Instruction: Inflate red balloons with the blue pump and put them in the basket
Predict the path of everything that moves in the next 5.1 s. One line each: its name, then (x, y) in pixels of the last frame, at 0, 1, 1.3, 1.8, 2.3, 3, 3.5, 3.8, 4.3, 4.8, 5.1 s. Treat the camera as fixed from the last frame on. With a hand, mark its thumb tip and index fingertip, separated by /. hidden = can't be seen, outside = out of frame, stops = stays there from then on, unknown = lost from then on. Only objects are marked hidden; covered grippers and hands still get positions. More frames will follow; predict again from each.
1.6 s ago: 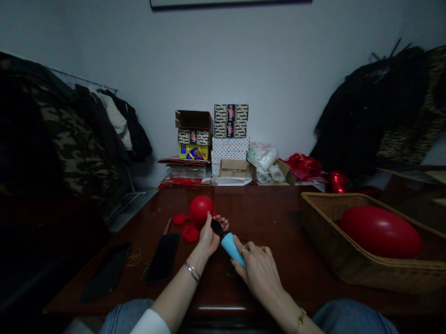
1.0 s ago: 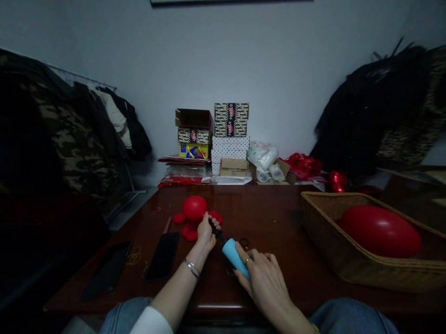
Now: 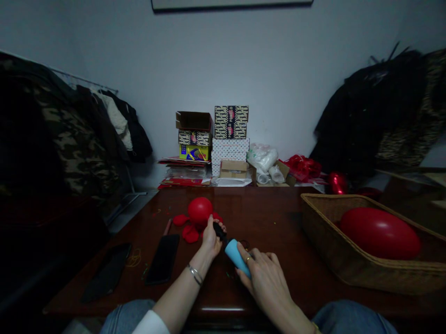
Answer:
red balloon: (200, 211) (192, 208) (196, 209) (200, 209) (202, 211) (191, 212) (197, 214) (202, 214) (198, 212) (190, 212) (190, 211)
blue hand pump: (237, 256) (242, 268) (247, 272) (241, 260) (232, 253) (248, 275) (240, 262) (234, 253) (236, 259) (249, 276) (247, 272)
left hand: (213, 215)/(217, 222) (204, 212)/(206, 217) (205, 213)/(206, 219) (210, 216)/(212, 221) (214, 218)/(215, 225) (203, 215)/(205, 220) (210, 217)/(215, 225) (214, 219)/(218, 226) (211, 217)/(213, 225) (203, 215)/(206, 221) (202, 216)/(205, 221)
right hand: (243, 269)/(239, 244) (250, 284)/(243, 256) (254, 286)/(247, 258) (248, 275)/(242, 248) (238, 266)/(234, 242) (254, 290)/(248, 260) (248, 275)/(243, 251) (240, 266)/(236, 243) (243, 274)/(238, 249) (256, 292)/(249, 262) (255, 286)/(247, 258)

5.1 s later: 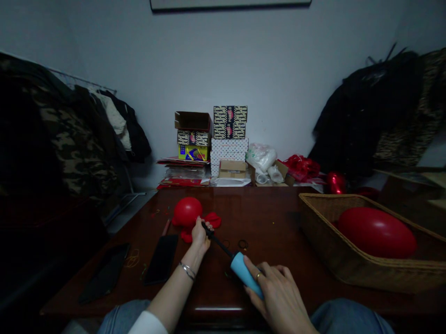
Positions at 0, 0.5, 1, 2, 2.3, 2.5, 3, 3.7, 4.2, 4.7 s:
red balloon: (188, 212) (197, 213) (196, 214) (186, 211) (192, 211) (197, 211) (197, 212) (186, 213) (194, 210) (199, 214)
blue hand pump: (245, 272) (230, 254) (228, 255) (244, 274) (238, 264) (232, 256) (229, 255) (247, 279) (242, 269) (231, 254)
left hand: (201, 216)/(204, 221) (210, 218)/(212, 226) (210, 219)/(212, 225) (200, 215)/(202, 220) (205, 216)/(206, 222) (209, 217)/(211, 224) (211, 218)/(212, 225) (200, 216)/(202, 221) (204, 216)/(206, 221) (214, 220)/(215, 226)
right hand: (252, 285)/(244, 258) (237, 268)/(233, 245) (235, 269)/(231, 245) (252, 289)/(243, 259) (244, 279)/(238, 252) (239, 270)/(233, 245) (235, 270)/(232, 244) (254, 298)/(246, 263) (249, 285)/(242, 255) (237, 269)/(233, 244)

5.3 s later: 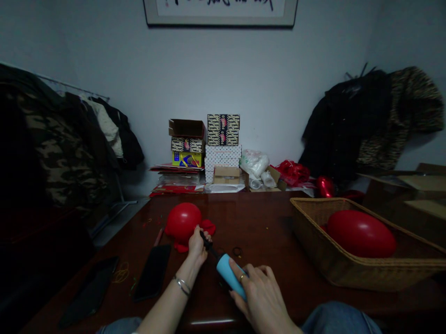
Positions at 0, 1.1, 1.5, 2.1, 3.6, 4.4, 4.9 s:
blue hand pump: (230, 274) (228, 266) (222, 260) (236, 280) (224, 267) (242, 282) (222, 261)
right hand: (237, 291)/(230, 261) (233, 281)/(228, 254) (227, 273)/(224, 249) (242, 298)/(235, 266) (230, 283)/(225, 255) (249, 298)/(239, 267) (229, 274)/(224, 251)

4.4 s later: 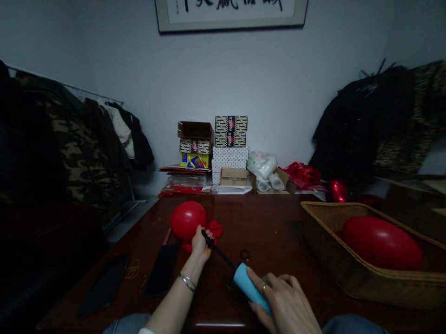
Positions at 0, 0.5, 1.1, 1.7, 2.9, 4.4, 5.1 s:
red balloon: (188, 221) (197, 222) (196, 223) (191, 221) (196, 221) (197, 223) (192, 222)
blue hand pump: (250, 286) (230, 263) (229, 267) (251, 291) (228, 266) (231, 265) (237, 277)
left hand: (203, 225)/(204, 229) (210, 228)/(212, 234) (210, 227)/(212, 234) (203, 224)/(204, 230) (210, 226)/(212, 234) (212, 229)/(215, 236) (205, 226)/(208, 232)
right hand: (258, 303)/(247, 270) (237, 277)/(231, 253) (237, 282)/(231, 256) (259, 310)/(249, 277) (236, 281)/(231, 256) (238, 279)/(233, 253) (245, 293)/(237, 264)

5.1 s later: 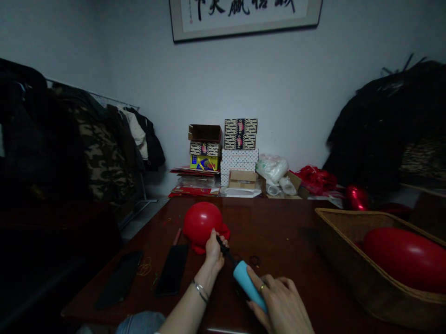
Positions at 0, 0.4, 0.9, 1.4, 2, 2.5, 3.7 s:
red balloon: (203, 224) (200, 223) (202, 223) (206, 225) (201, 223) (190, 223) (199, 219)
blue hand pump: (249, 284) (267, 301) (248, 278) (238, 270) (248, 284) (262, 300) (240, 269)
left hand: (215, 228)/(218, 235) (211, 226)/(213, 232) (216, 229)/(219, 236) (219, 231)/(222, 238) (212, 226)/(215, 233) (208, 222)/(212, 229) (217, 227)/(219, 234)
right hand: (257, 301)/(249, 270) (277, 322)/(263, 283) (254, 294)/(247, 265) (245, 284)/(241, 259) (256, 303)/(248, 272) (269, 321)/(258, 282) (248, 282)/(241, 257)

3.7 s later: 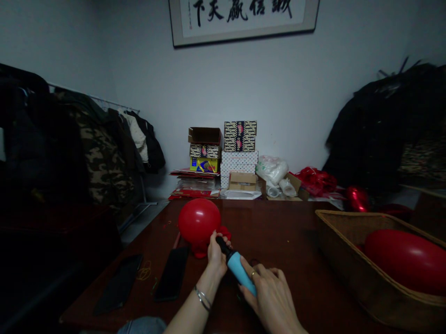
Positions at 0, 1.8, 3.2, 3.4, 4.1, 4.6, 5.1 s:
red balloon: (199, 222) (210, 222) (201, 225) (201, 225) (207, 222) (202, 226) (199, 225)
blue hand pump: (240, 272) (247, 275) (264, 302) (264, 303) (244, 273) (255, 292) (266, 304)
right hand: (248, 286)/(242, 260) (255, 288)/(248, 263) (269, 321)/(261, 286) (272, 321)/(263, 286) (252, 287)/(245, 262) (264, 310)/(255, 278) (272, 323)/(262, 287)

